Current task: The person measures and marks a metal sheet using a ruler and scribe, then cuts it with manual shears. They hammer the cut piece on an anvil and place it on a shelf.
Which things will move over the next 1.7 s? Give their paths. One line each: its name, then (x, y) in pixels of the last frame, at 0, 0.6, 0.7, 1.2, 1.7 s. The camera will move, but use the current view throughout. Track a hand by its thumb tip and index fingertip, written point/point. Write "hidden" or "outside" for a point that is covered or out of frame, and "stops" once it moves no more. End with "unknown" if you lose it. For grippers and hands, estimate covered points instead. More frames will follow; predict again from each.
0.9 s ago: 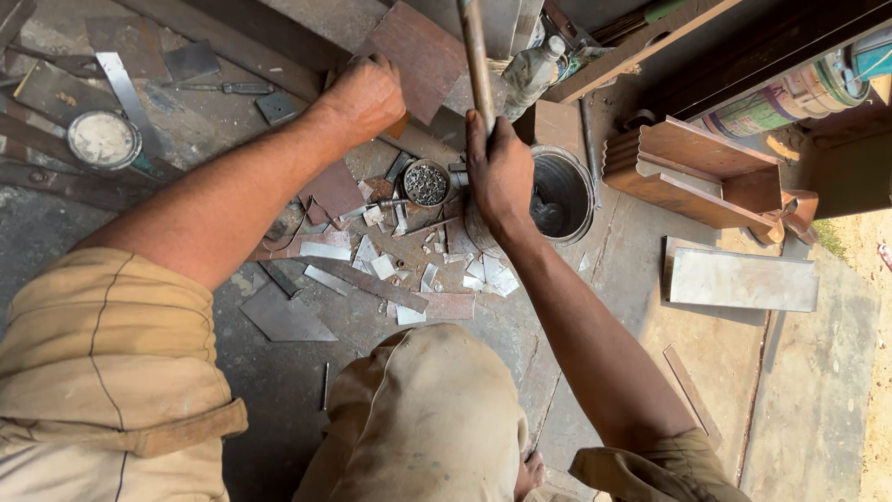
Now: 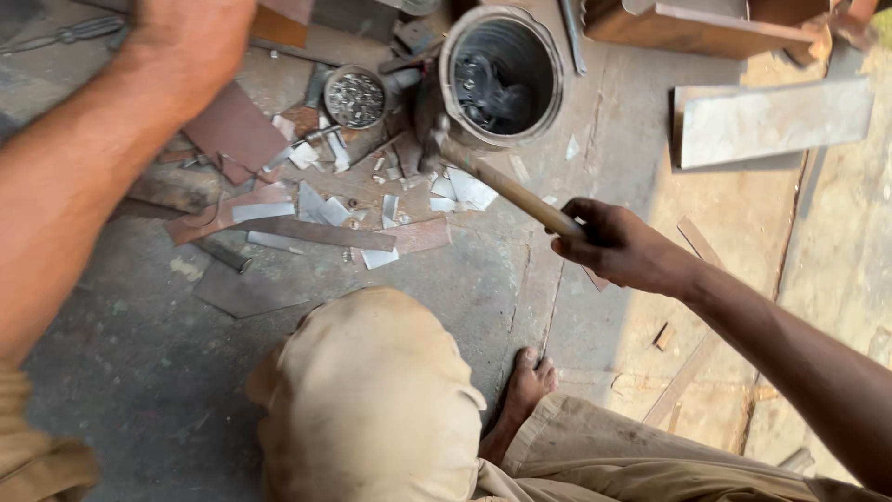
hammer with wooden handle: (505, 187) (694, 319) (661, 302) (700, 311) (728, 291)
right hand: (550, 241)/(556, 236) (713, 368)/(702, 349) (712, 370)/(701, 352) (704, 348)/(694, 336) outside/(859, 446)

